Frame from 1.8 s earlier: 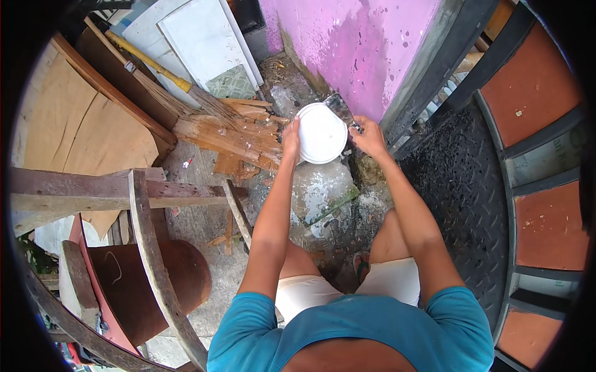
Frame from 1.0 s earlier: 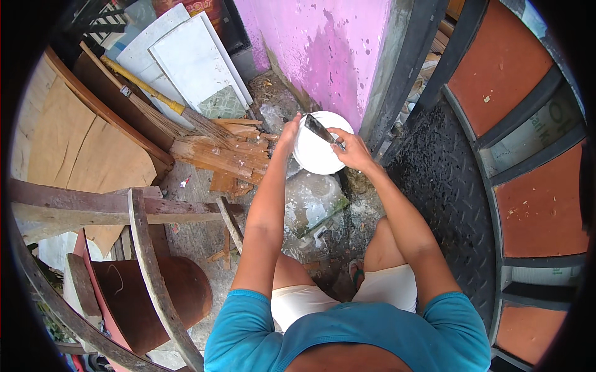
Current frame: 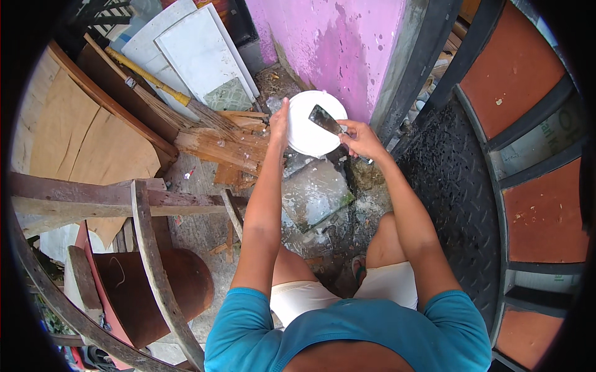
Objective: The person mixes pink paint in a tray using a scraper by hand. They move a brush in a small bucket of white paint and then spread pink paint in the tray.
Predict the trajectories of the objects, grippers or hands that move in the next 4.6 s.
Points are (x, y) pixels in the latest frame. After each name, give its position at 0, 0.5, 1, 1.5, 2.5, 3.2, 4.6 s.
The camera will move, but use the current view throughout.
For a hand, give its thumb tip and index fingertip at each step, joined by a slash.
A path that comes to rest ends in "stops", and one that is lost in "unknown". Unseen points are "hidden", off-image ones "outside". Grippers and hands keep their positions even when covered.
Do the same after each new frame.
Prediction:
round white plastic lid: (316, 123) (299, 118) (295, 113) (291, 127) (287, 145) (283, 161) (287, 165)
metal scraper with dark handle: (333, 126) (329, 131) (335, 128) (315, 112) (322, 118) (310, 136) (318, 138)
left hand: (286, 99)/(297, 107) (265, 102)/(279, 106) (257, 102)/(272, 103) (291, 134)/(299, 132) (307, 137)/(325, 143) (314, 156)/(322, 163) (307, 157)/(312, 159)
right hand: (339, 140)/(335, 126) (339, 142)/(334, 129) (343, 142)/(337, 129) (318, 121)/(323, 112) (319, 89)/(318, 94) (321, 98)/(316, 105) (321, 100)/(318, 111)

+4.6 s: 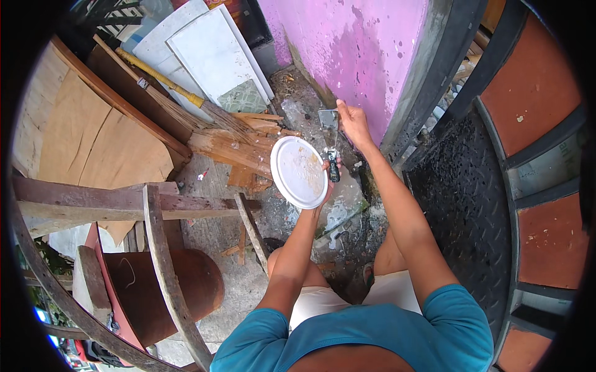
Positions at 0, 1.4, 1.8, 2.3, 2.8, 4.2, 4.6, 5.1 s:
round white plastic lid: (299, 172) (332, 100) (293, 189) (202, 277) (220, 294) (166, 253) (164, 259) (164, 259)
metal scraper with dark handle: (331, 144) hidden hidden hidden hidden hidden (159, 321) (160, 319)
left hand: (319, 164)/(324, 166) (325, 69)/(315, 68) (264, 198)/(255, 198) (199, 302)/(192, 300) (212, 322)/(205, 317) (153, 283)/(164, 277) (147, 289)/(158, 290) (148, 286)/(159, 283)
right hand: (334, 105)/(331, 116) outside outside outside outside (302, 357)/(293, 347) (310, 334)/(309, 333) (428, 330)/(433, 302)

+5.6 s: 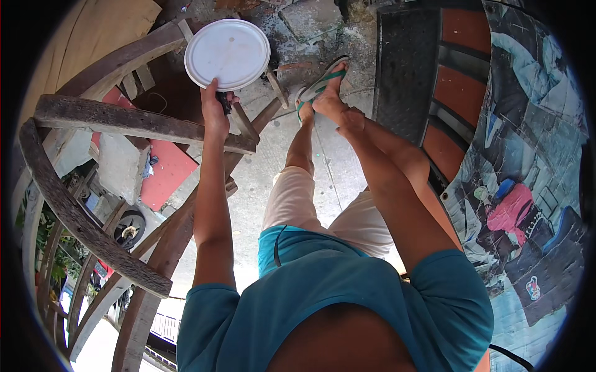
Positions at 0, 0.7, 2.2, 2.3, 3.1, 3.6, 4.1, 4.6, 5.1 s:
round white plastic lid: (227, 55) (268, 66) (428, 219) (441, 220) (467, 226) (521, 213) (561, 171) hidden hidden
metal scraper with dark handle: (224, 101) hidden (421, 186) (434, 186) hidden hidden hidden (569, 118) hidden
left hand: (215, 78)/(219, 77) (245, 82)/(240, 79) (415, 204)/(421, 197) (426, 206)/(432, 200) (467, 213)/(465, 206) (516, 200)/(513, 196) (554, 160)/(553, 156) (573, 120)/(573, 119) unknown
right hand: (335, 130)/(348, 113) (364, 122)/(364, 111) (350, 266)/(351, 263) (353, 262)/(357, 261) (407, 238)/(402, 237) (471, 222)/(468, 220) (496, 188)/(488, 188) (567, 131)/(567, 131) unknown

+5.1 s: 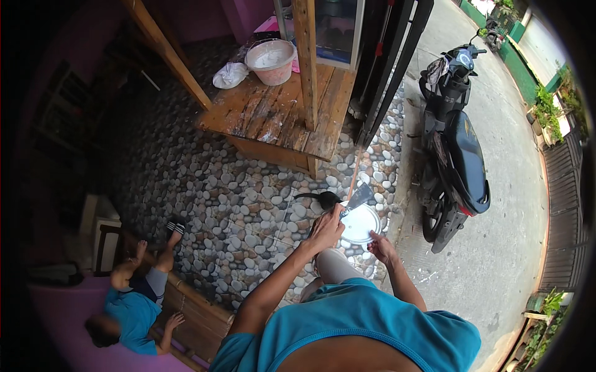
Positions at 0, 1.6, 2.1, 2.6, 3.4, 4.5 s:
round white plastic lid: (359, 223) (263, 105) (263, 105) (263, 105) hidden hidden
metal scraper with dark handle: (355, 201) (256, 102) (256, 102) (256, 102) hidden hidden
left hand: (338, 222)/(339, 209) (156, 95)/(158, 91) (135, 130)/(135, 133) (163, 98)/(163, 101) (174, 93)/(173, 98) (143, 68)/(142, 71)
right hand: (373, 231)/(369, 236) (163, 105)/(161, 108) (158, 68)/(159, 67) (186, 120)/(192, 122) (222, 66)/(226, 66) (173, 61)/(174, 61)

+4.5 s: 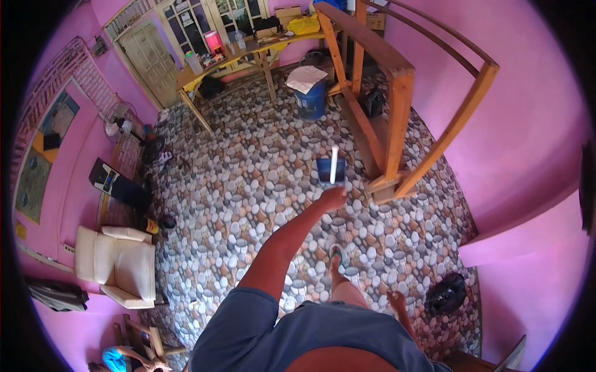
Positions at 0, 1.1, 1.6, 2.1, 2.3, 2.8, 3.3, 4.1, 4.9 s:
wooden paintbrush with red tip: hidden hidden hidden (260, 38) (260, 38) (260, 38) (259, 36) (263, 37) (232, 234)
left hand: (337, 204)/(332, 198) (197, 40)/(205, 36) (194, 22)/(198, 19) (213, 11)/(221, 12) (219, 12)/(234, 15) (229, 6)/(244, 8) (233, 5)/(246, 9) (231, 58)/(236, 59) (262, 125)/(264, 127)
right hand: (381, 293)/(382, 290) (245, 16)/(245, 19) (239, 2)/(231, 4) (237, 4)/(231, 5) (239, 11)/(236, 13) (266, 44)/(266, 41) (266, 41)/(267, 41) (269, 47)/(272, 45) (226, 235)/(227, 239)

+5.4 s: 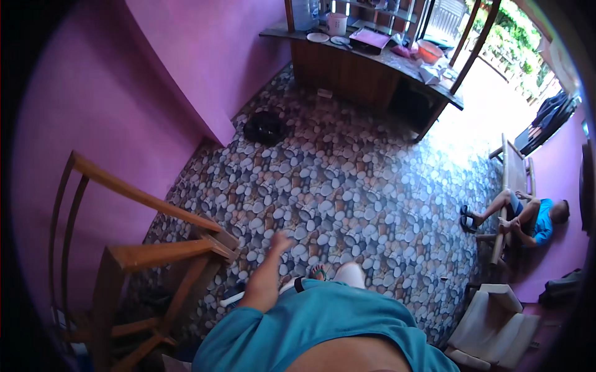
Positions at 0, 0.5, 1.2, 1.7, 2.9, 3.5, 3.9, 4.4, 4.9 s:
wooden paintbrush with red tip: (385, 249) (400, 191) (392, 74) (353, 33) (297, 76) (302, 78) (309, 73) (333, 82) (358, 100)
paint-coated scraper with black handle: (343, 43) (343, 43) (343, 43) (343, 43) (339, 38) (398, 45) (388, 46) (382, 46) (384, 55)
left hand: (287, 240)/(285, 235) (275, 196)/(273, 199) (309, 73)/(307, 76) (352, 41)/(349, 44) (301, 80)/(299, 87) (307, 84)/(306, 89) (314, 81)/(314, 83) (335, 87)/(332, 91) (362, 102)/(358, 110)
right hand: (386, 301)/(388, 304) (402, 179)/(404, 181) (394, 67)/(391, 71) (352, 31)/(349, 36) (340, 42)/(342, 38) (396, 46)/(395, 45) (395, 46)/(396, 43) (389, 44)/(388, 41) (393, 55)/(389, 51)

